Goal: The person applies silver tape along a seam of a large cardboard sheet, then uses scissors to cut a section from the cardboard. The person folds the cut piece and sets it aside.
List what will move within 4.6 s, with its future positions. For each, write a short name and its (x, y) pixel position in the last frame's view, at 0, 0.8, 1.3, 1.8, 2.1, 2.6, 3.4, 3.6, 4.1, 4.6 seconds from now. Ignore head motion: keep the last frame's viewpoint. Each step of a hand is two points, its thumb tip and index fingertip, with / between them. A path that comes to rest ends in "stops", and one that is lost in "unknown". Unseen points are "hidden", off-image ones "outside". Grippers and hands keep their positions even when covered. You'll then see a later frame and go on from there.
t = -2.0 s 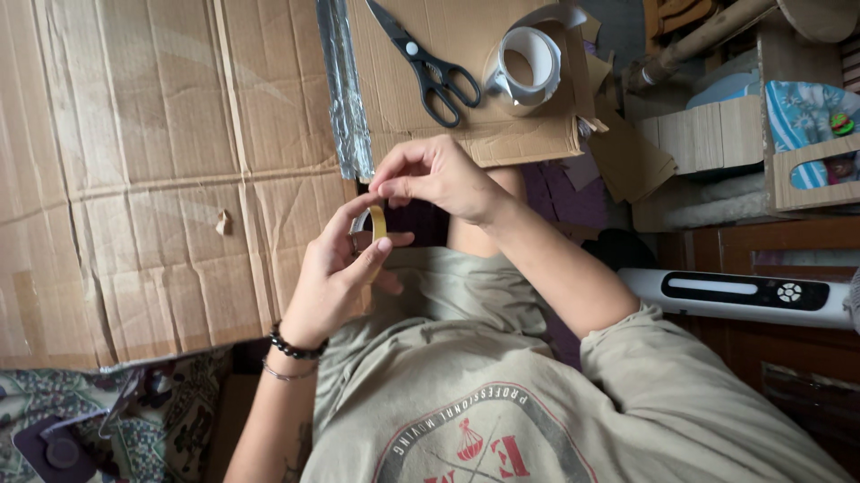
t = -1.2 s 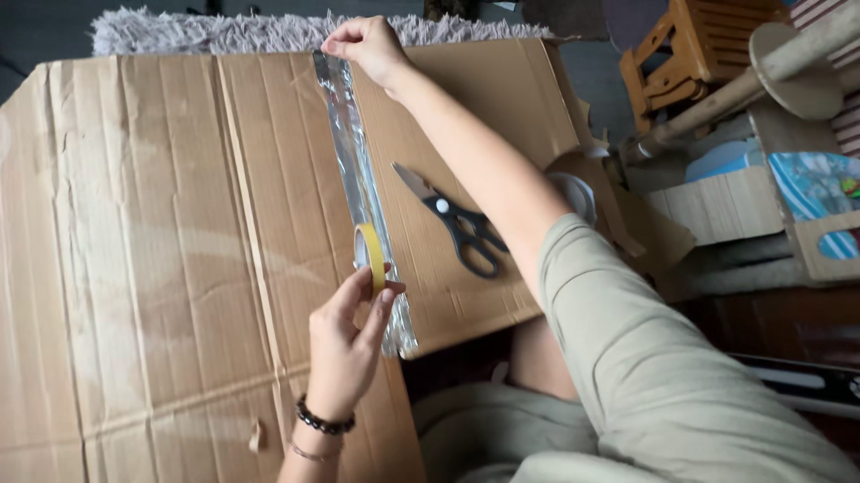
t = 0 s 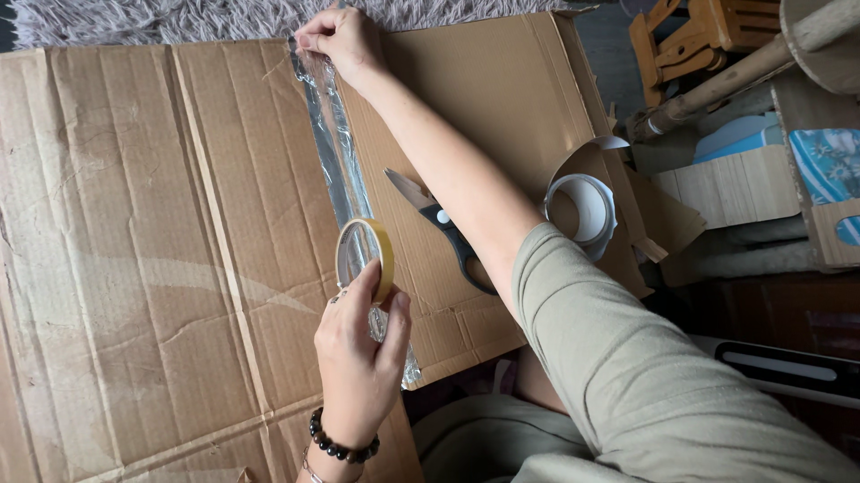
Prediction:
yellowish clear tape roll: (365, 260) (363, 268) (368, 279) (382, 375) (386, 388) (410, 406) (415, 413) (414, 417) (413, 426) (419, 419)
left hand: (402, 297)/(375, 261) (395, 302)/(370, 268) (393, 306)/(372, 272) (404, 407)/(405, 390) (410, 422)/(411, 397) (425, 441)/(423, 407) (432, 442)/(426, 410) (430, 443)/(425, 413) (421, 444)/(426, 420) (387, 400)/(374, 393)
right hand: (301, 36)/(299, 35) (303, 40)/(308, 34) (296, 46)/(303, 56) (288, 54)/(297, 75) (297, 95)/(304, 84) (326, 164)/(318, 116) (327, 183)/(323, 124) (332, 199)/(327, 135) (399, 312)/(374, 296) (432, 461)/(420, 444)

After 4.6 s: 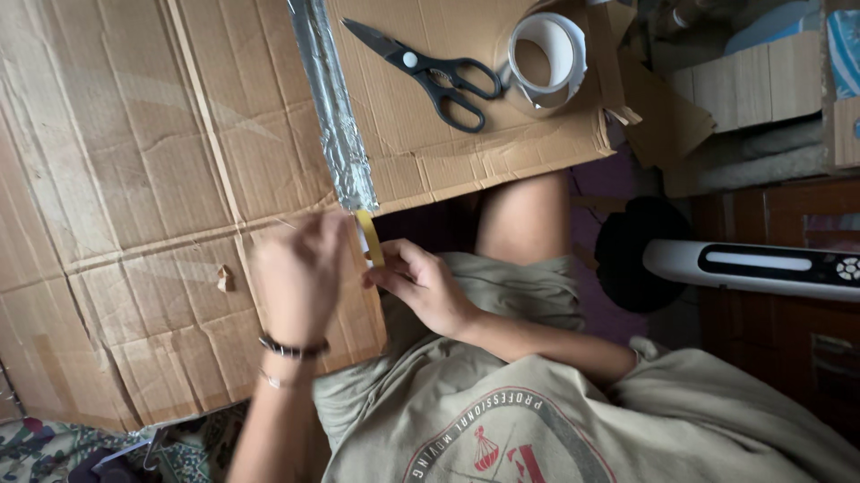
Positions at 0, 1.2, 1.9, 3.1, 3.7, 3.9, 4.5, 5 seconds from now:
left hand: (338, 216)/(328, 214) (343, 134)/(340, 105) (355, 178)/(349, 158) (317, 24)/outside outside (326, 6)/(325, 4) outside outside
right hand: (376, 274)/(369, 264) (379, 268)/(376, 274) (378, 261)/(374, 267) (366, 273)/(361, 279) (365, 258)/(359, 268) stops

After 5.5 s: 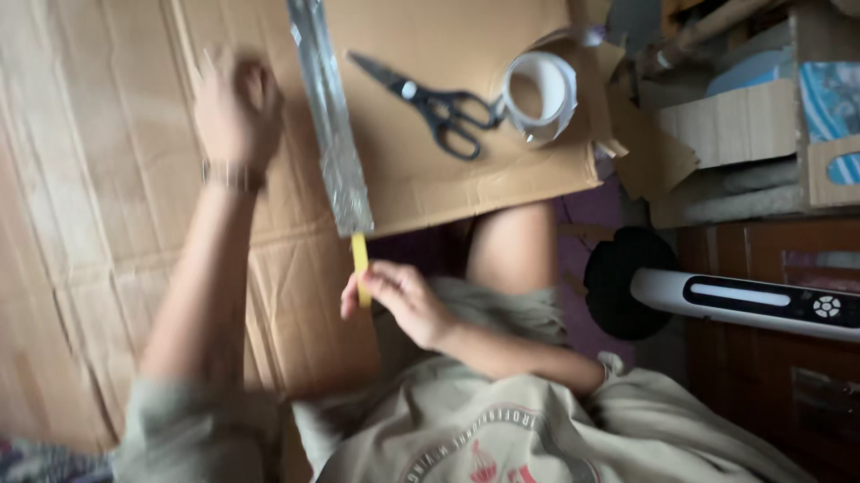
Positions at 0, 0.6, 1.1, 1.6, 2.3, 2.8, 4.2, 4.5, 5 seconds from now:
yellowish clear tape roll: (360, 267) (368, 286) (353, 287) (356, 285) (333, 286) (308, 257) (286, 236) (283, 236) (272, 313)
black-handled scissors: (425, 101) (425, 101) (425, 101) (425, 101) (425, 101) hidden (406, 228) (405, 227) (418, 114)
left hand: (270, 86)/(263, 69) (382, 325)/(367, 314) (370, 322)/(365, 314) (372, 314)/(366, 316) (354, 265)/(315, 244) (347, 266)/(338, 235) (352, 232)/(334, 239) (339, 231)/(328, 240) (285, 297)/(288, 300)
right hand: (368, 277)/(352, 301) (398, 270)/(376, 287) (370, 261)/(345, 240) (355, 238)/(344, 233) (426, 141)/(420, 110) unknown

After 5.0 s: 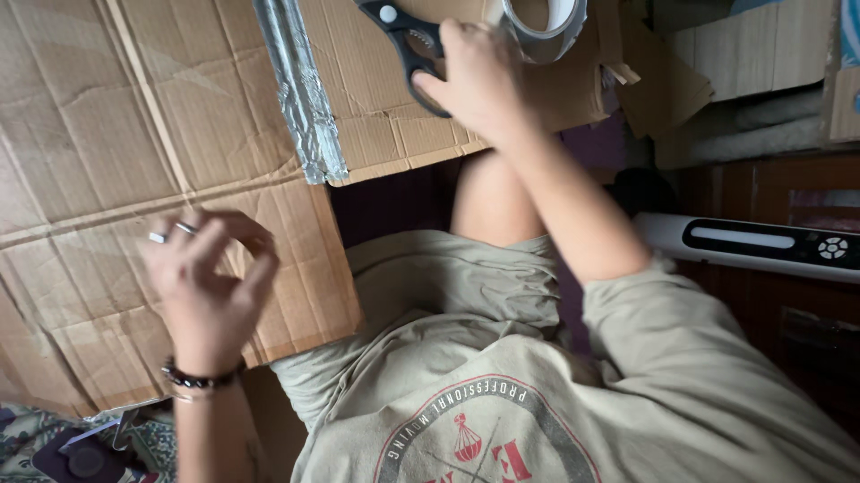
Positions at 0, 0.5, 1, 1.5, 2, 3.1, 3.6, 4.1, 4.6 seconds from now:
yellowish clear tape roll: (239, 259) hidden hidden hidden hidden (527, 467) (517, 399) (668, 55) (536, 96)
black-handled scissors: (403, 27) (400, 38) (400, 38) (392, 58) (538, 217) hidden hidden hidden hidden
silver foil tape roll: (543, 19) (543, 19) (543, 19) (543, 19) (543, 19) (543, 19) (543, 19) (543, 19) (520, 87)
left hand: (253, 242)/(256, 245) (254, 283)/(246, 280) (250, 311)/(242, 309) (266, 343)/(259, 340) (282, 348)/(285, 341) (470, 332)/(476, 337) (467, 332)/(487, 326) (359, 336)/(366, 320) outside
right hand: (414, 83)/(447, 49) (326, 235)/(315, 171) (311, 273)/(292, 203) (389, 90)/(399, 36) (527, 229)/(541, 214) (503, 286)/(461, 298) (500, 279)/(490, 256) (583, 90)/(577, 63) (505, 126)/(514, 106)

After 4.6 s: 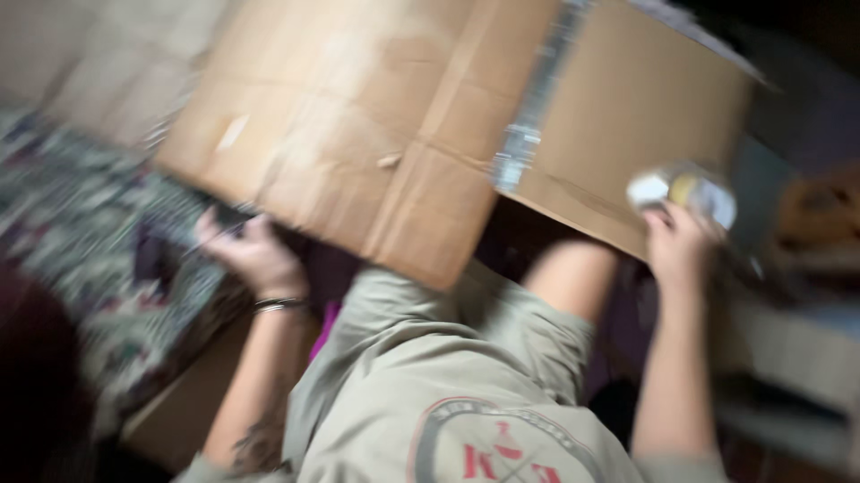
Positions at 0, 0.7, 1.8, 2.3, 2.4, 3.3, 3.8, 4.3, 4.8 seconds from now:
yellowish clear tape roll: (685, 195) (236, 234) (47, 174) (49, 175) (50, 170) (87, 245) stops
silver foil tape roll: (668, 195) (263, 231) (84, 181) (89, 180) (87, 178) (118, 246) stops
large taped cardboard sheet: (490, 81) (490, 81) (490, 81) (490, 81) (490, 81) (489, 58) (483, 66) (480, 52) (492, 36)
left hand: (265, 217)/(215, 202) (192, 259)/(230, 233) (18, 191)/(47, 176) (9, 185)/(23, 183) outside/(5, 186) (147, 123)/(105, 107) (105, 75)/(35, 62) (68, 101)/(93, 80) (79, 110)/(104, 107)
right hand: (641, 213)/(654, 206) (230, 288)/(211, 273) (229, 220)/(178, 207) (483, 244)/(504, 186) (498, 243)/(518, 186) (494, 179)/(475, 149) (508, 172)/(475, 140) (510, 171)/(477, 139) (509, 160)/(481, 133)

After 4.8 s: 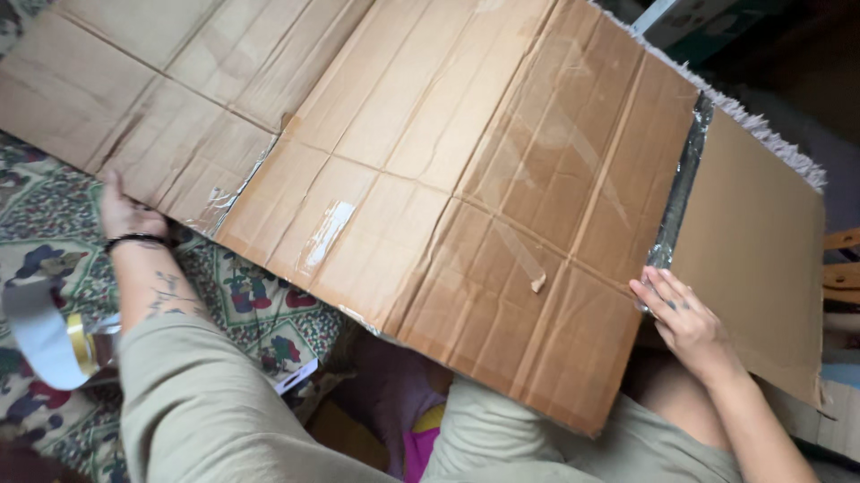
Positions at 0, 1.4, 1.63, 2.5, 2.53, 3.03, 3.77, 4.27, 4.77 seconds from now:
large taped cardboard sheet: (634, 168) (565, 121) (560, 128) (515, 110) (508, 108) (436, 86) (408, 95) (409, 104) (409, 104)
left hand: (110, 170)/(136, 165) (210, 280)/(240, 260) (338, 286)/(342, 262) (276, 248)/(265, 248) (270, 251)/(258, 250) (261, 260)/(269, 249) (442, 275)/(430, 254) (426, 348)/(404, 313) (432, 382)/(422, 352)
right hand: (657, 310)/(635, 280) (573, 282)/(557, 255) (583, 309)/(576, 275) (708, 388)/(693, 358) (706, 387)/(689, 356) (619, 377)/(604, 347) (641, 451)/(651, 423) (737, 302)/(709, 264) (676, 268)/(653, 248)

